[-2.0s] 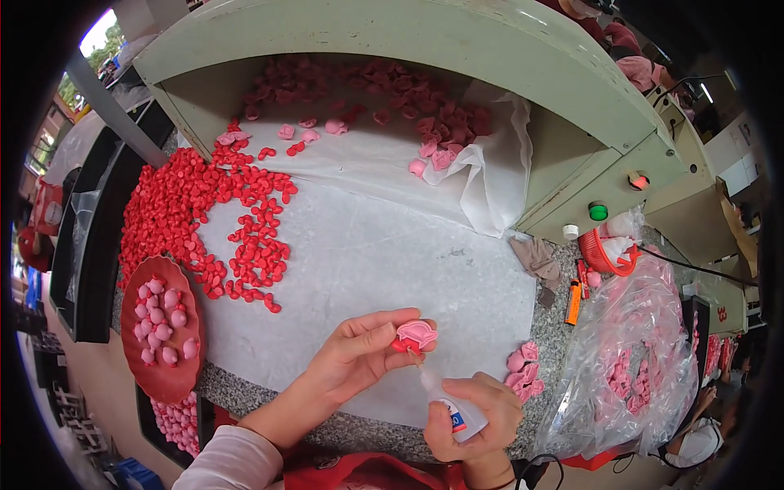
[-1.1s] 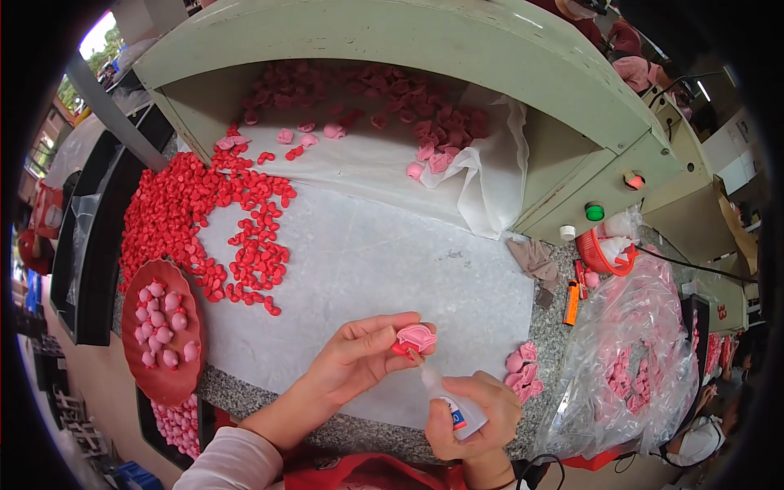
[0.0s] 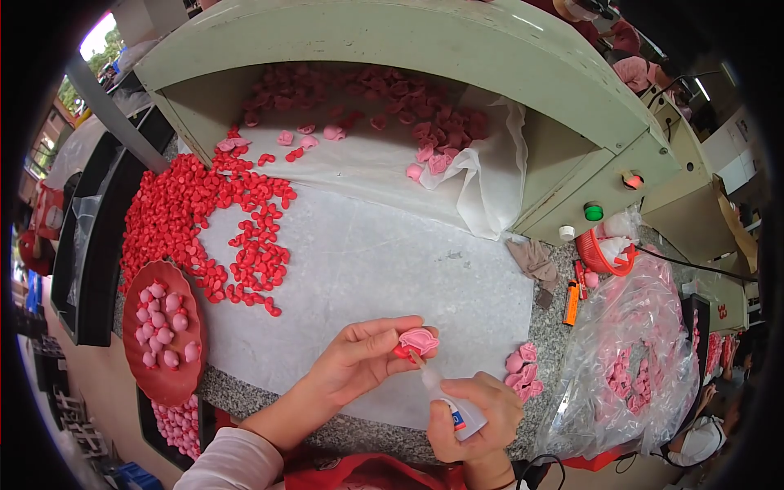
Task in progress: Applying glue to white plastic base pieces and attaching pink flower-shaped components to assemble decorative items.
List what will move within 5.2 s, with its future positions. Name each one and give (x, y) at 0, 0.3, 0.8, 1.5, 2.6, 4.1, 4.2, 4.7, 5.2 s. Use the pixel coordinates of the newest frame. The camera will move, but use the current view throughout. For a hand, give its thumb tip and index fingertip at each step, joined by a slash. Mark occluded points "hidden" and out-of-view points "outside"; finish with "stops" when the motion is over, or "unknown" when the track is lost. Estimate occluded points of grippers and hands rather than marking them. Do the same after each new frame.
small white glue bottle: (456, 409) (457, 412) (457, 411) (466, 407) (478, 402) (468, 403) stops
pink plastic shell with red feet: (416, 343) (416, 343) (416, 343) (415, 343) hidden (405, 331) stops
right hand: (437, 401)/(454, 383) (441, 403)/(455, 385) (437, 399)/(456, 381) (445, 394)/(464, 377) (457, 393)/(481, 371) (447, 390)/(466, 375) (444, 393)/(463, 376) stops

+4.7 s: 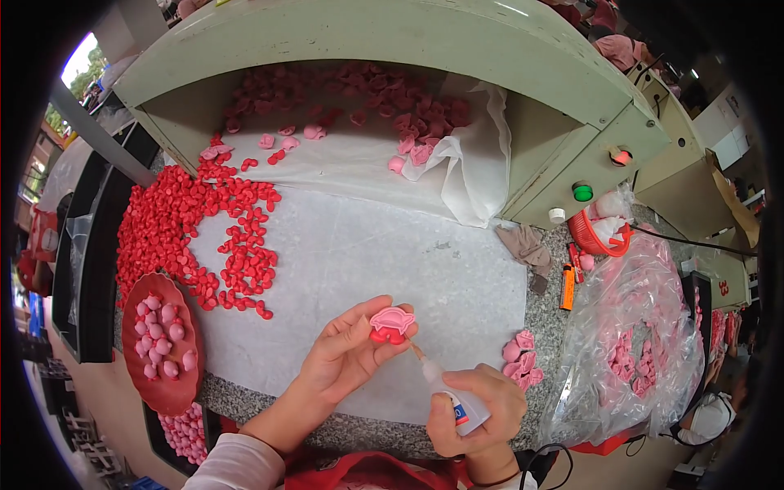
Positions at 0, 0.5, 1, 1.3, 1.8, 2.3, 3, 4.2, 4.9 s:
small white glue bottle: (458, 402) (455, 400) (447, 406) (446, 405) (452, 406) (451, 403) (449, 403) (478, 314) (441, 385)
pink plastic shell half: (524, 339) (524, 339) (524, 339) (524, 339) (524, 339) (524, 339) (524, 339) (465, 305) (412, 337)
right hand: (438, 392)/(454, 373) (436, 392)/(454, 373) (423, 399)/(441, 377) (423, 396)/(442, 374) (430, 396)/(448, 376) (429, 392)/(445, 372) (428, 394)/(441, 373) (464, 312)/(474, 302) (416, 350)/(420, 332)

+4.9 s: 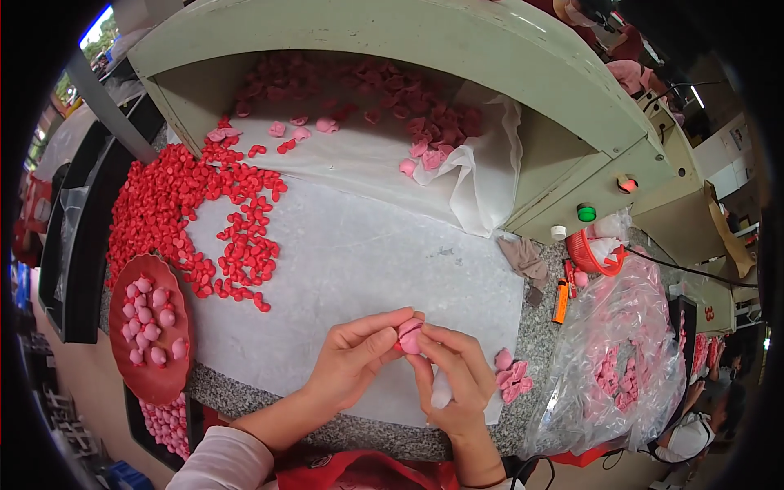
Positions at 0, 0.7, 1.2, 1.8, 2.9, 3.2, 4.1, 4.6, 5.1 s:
small white glue bottle: (441, 390) (442, 400) (446, 404) (460, 383) (460, 387) (459, 385) (440, 381) (437, 392) (427, 387)
pink plastic shell with red feet: (405, 333) (409, 343) (405, 357) (409, 355) (405, 357) (404, 357) (403, 347) (405, 353) (402, 345)
pink plastic shell half: (413, 341) (415, 343) (413, 357) (413, 354) (406, 355) (405, 357) (395, 344) stops
left hand: (389, 330)/(407, 310) (396, 348)/(414, 322) (405, 377)/(411, 342) (395, 366)/(411, 330) (412, 376)/(417, 336) (411, 377)/(416, 336) (393, 354)/(409, 330) (400, 368)/(408, 343) (383, 342)/(405, 341)
right hand: (417, 353)/(424, 336) (418, 356)/(426, 347) (413, 367)/(430, 363) (408, 369)/(440, 351) (425, 369)/(429, 357) (424, 368)/(428, 356) (394, 369)/(427, 345) (401, 368)/(424, 353) (389, 363)/(417, 350)

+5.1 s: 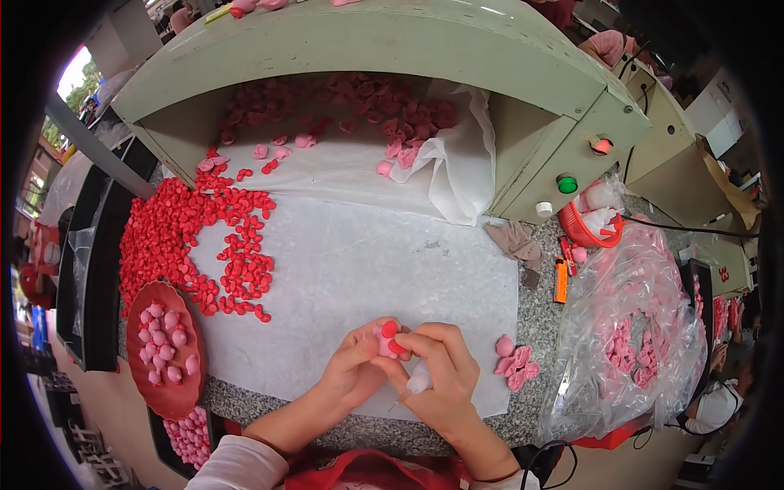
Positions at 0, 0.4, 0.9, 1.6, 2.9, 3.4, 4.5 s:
small white glue bottle: (419, 379) (413, 381) (414, 381) (421, 379) (429, 386) (431, 389) (447, 352)
pink plastic shell with red feet: (391, 339) (373, 331) (374, 333) (385, 350) (377, 355) (377, 349) (402, 353)
left hand: (370, 337)/(396, 335) (342, 326)/(371, 328) (352, 333)/(372, 330) (370, 354)/(389, 345) (377, 382)/(385, 349) (375, 371)/(384, 342) (389, 357)/(411, 320)
right hand: (382, 358)/(403, 343) (378, 355)/(393, 347) (386, 349)/(397, 346) (378, 365)/(404, 348) (385, 368)/(406, 354) (394, 364)/(402, 359) (408, 359)/(399, 326)

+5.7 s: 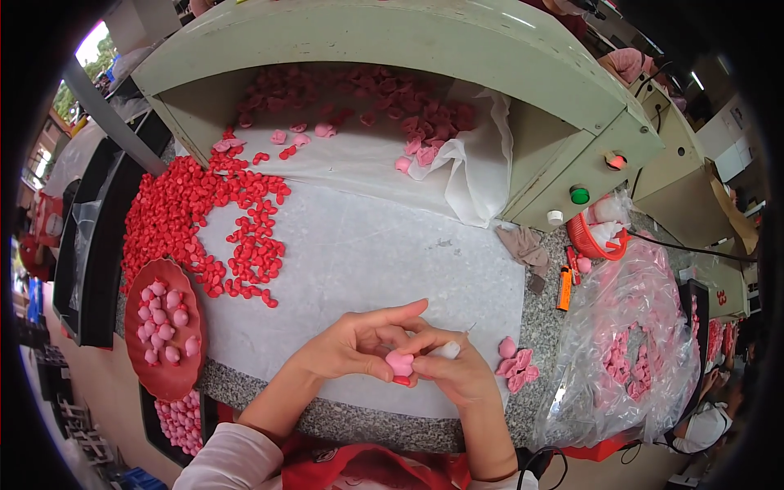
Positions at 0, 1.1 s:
pink plastic shell with red feet: (401, 369) (407, 335)
pink plastic shell half: (399, 361) (412, 335)
left hand: (391, 378)/(419, 302) (413, 356)/(410, 306)
right hand: (413, 364)/(401, 350) (429, 342)/(428, 322)

